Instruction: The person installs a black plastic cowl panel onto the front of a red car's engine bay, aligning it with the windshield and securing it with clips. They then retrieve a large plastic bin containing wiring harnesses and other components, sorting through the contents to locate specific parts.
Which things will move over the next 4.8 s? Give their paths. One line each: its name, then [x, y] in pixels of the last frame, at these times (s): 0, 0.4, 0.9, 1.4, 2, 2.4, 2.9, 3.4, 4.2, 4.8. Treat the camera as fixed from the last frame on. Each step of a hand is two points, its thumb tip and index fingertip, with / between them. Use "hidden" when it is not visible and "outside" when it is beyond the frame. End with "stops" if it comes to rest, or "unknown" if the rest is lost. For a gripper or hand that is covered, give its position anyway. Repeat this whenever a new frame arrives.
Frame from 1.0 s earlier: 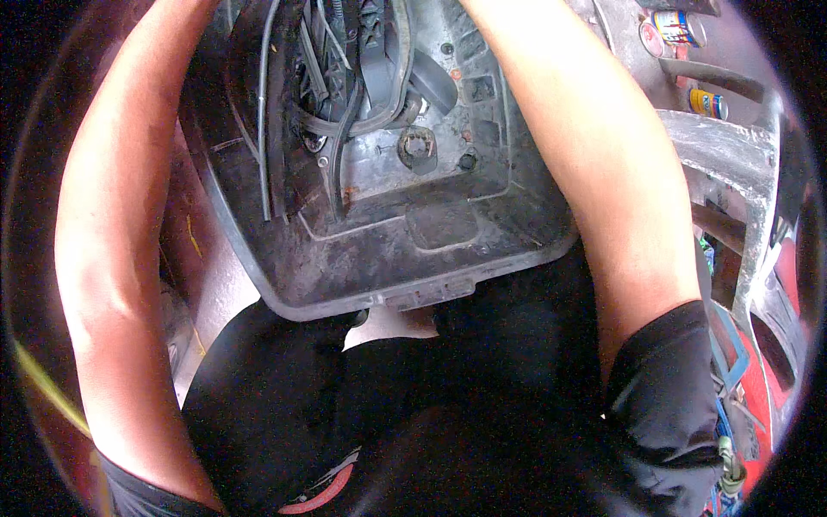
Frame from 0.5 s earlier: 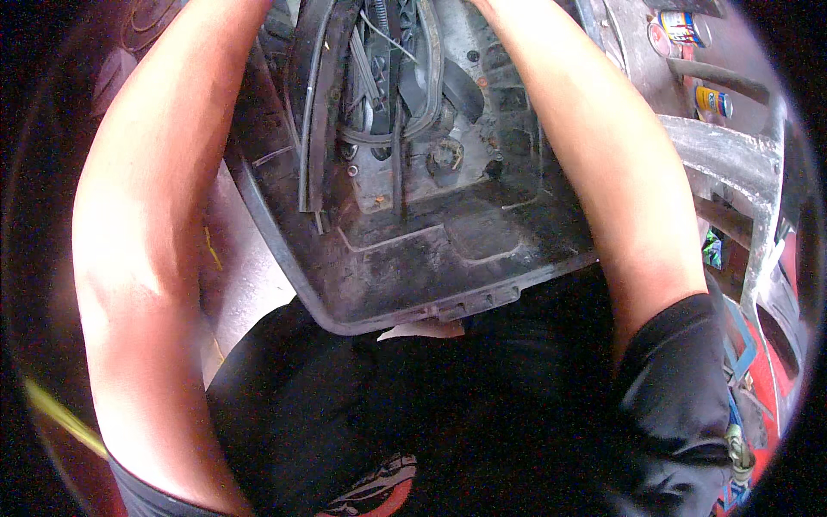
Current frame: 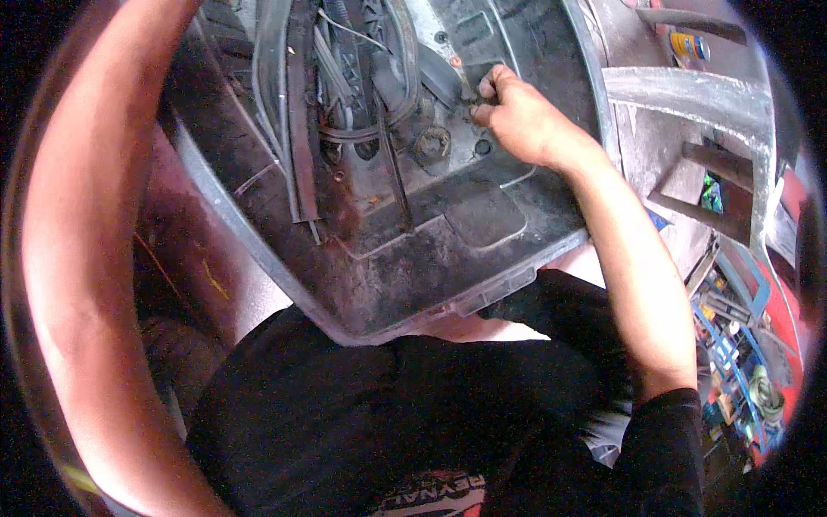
bundle of black rubber seals and wiper arms: [333, 71] [327, 70] [335, 67] [322, 71] [320, 62] [325, 46] [326, 6] outside [678, 30] [679, 75]
round rusty metal ring: [432, 145] [432, 145] [423, 158] hidden hidden hidden [372, 185] stops
left hand: outside outside outside outside outside outside outside outside [660, 75]/outside [636, 153]/outside
right hand: [468, 101]/[492, 100] [509, 65]/[491, 70] [431, 160]/[424, 155] [524, 29]/[502, 28] [449, 187]/[444, 183] [414, 119]/[413, 95] outside outside [689, 102]/[608, 23] [659, 94]/[609, 49]

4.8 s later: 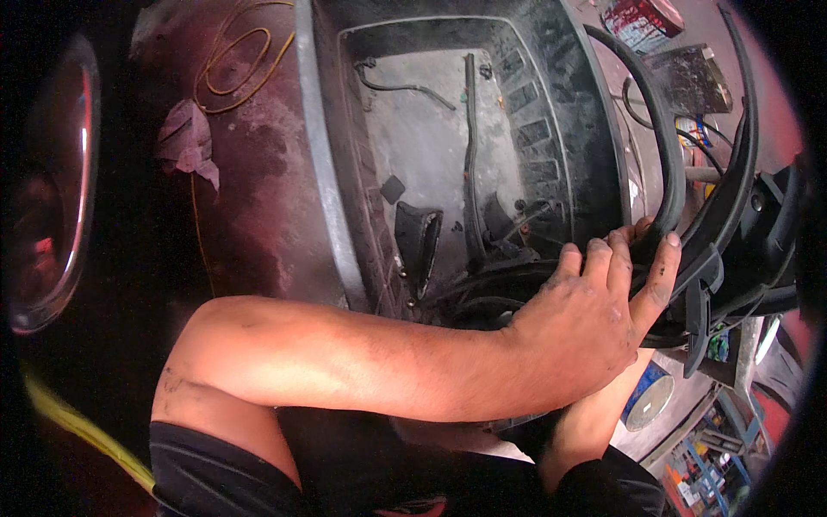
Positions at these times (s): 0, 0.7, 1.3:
bundle of black rubber seals and wiper arms: [678, 284] [638, 335] [660, 246]
long narrow black rubber strip: [472, 149] [472, 149] [476, 178]
left hand: [629, 344]/[661, 232] [515, 34]/[504, 60] [485, 195]/[458, 169]
right hand: [663, 293]/[639, 251] [710, 307]/[689, 304] [782, 249]/[755, 152]

